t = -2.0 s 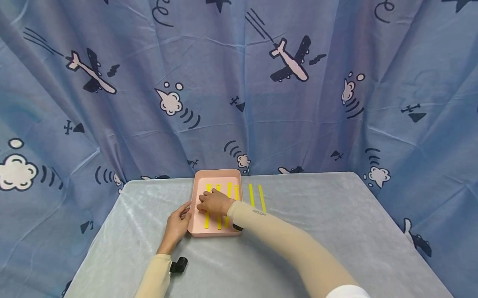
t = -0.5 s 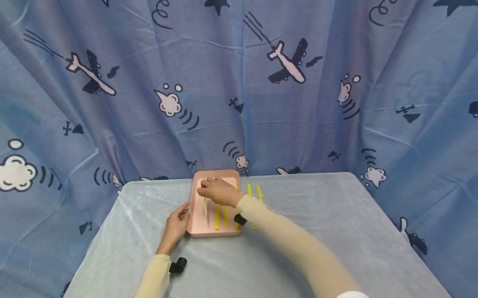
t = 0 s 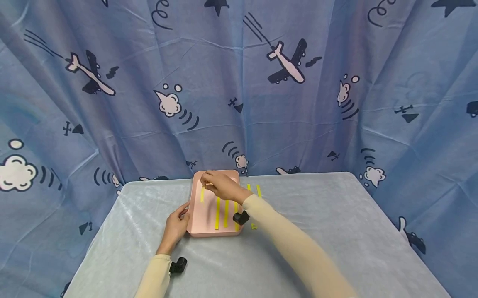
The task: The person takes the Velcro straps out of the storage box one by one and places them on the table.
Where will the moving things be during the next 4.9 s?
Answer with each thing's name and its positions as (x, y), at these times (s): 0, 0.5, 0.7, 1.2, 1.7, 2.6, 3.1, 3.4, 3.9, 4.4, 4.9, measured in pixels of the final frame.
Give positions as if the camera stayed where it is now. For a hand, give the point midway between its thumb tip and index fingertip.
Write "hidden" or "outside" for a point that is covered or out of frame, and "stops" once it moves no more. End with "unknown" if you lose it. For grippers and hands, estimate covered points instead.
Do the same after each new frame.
yellow Velcro strap: (203, 190) (212, 190) (217, 193) (229, 192) (238, 191) (254, 194) (264, 197) (268, 198) (271, 198) (273, 200) (273, 202)
right hand: (212, 187) (219, 181) (225, 179) (237, 180) (246, 181) (261, 184) (270, 186) (274, 187) (278, 188) (280, 189) (280, 192)

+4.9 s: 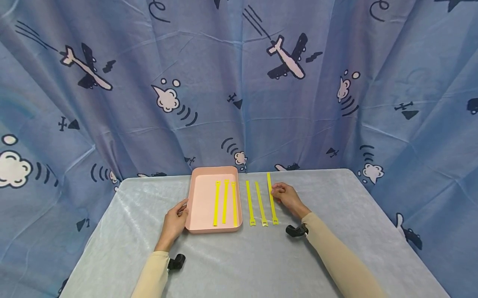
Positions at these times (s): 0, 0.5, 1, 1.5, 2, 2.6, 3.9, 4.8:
right hand: (279, 189) (279, 192) (279, 191) (269, 186) (256, 186) (242, 186) (220, 194) (221, 200)

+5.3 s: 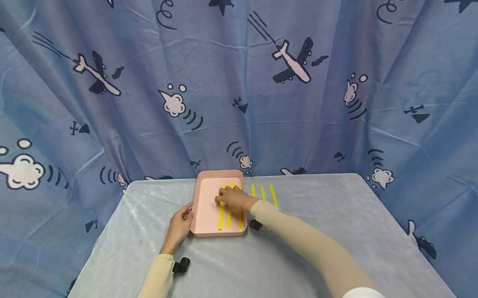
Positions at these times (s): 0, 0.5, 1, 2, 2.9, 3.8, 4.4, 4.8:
yellow Velcro strap: (222, 209) (223, 209) (220, 209) (218, 209) (219, 196) (232, 188) (239, 196) (244, 191)
right hand: (229, 205) (229, 206) (227, 207) (226, 201) (229, 191) (239, 186) (247, 184) (252, 185)

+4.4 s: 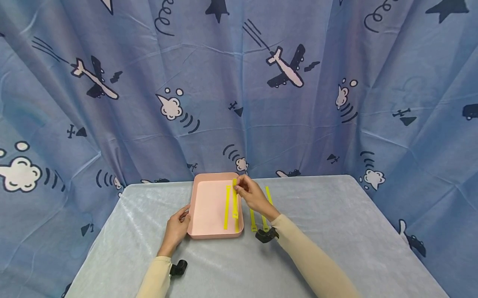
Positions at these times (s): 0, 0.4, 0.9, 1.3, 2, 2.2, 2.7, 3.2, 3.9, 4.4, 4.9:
yellow Velcro strap: (235, 197) (240, 192) (248, 193) (255, 195) (268, 199) (272, 201) (278, 202) (283, 204) stops
right hand: (243, 186) (248, 186) (255, 187) (263, 189) (276, 194) (280, 195) (285, 197) (291, 198) stops

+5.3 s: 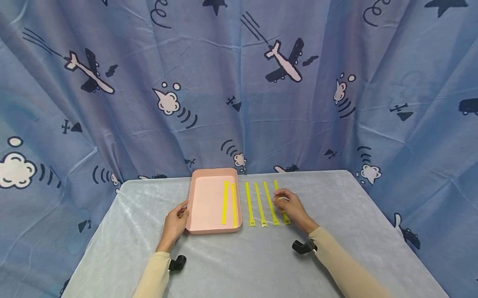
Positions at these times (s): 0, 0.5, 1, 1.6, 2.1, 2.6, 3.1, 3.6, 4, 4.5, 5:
right hand: (281, 197) (273, 199) (262, 197) (249, 191) (241, 193) (234, 194) (228, 198) (227, 200) (228, 201) (228, 205) (230, 207)

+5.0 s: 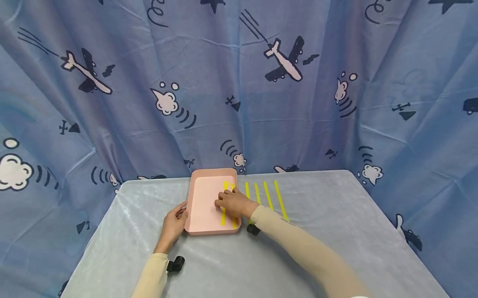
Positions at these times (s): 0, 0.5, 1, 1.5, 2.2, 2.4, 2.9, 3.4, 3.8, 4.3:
yellow Velcro strap: (224, 204) (224, 204) (221, 205) (217, 204) (214, 199) (215, 200) (219, 198) (229, 194) (237, 198) (242, 203)
right hand: (229, 208) (229, 207) (224, 209) (222, 204) (222, 199) (224, 197) (228, 196) (237, 193) (241, 190) (246, 189)

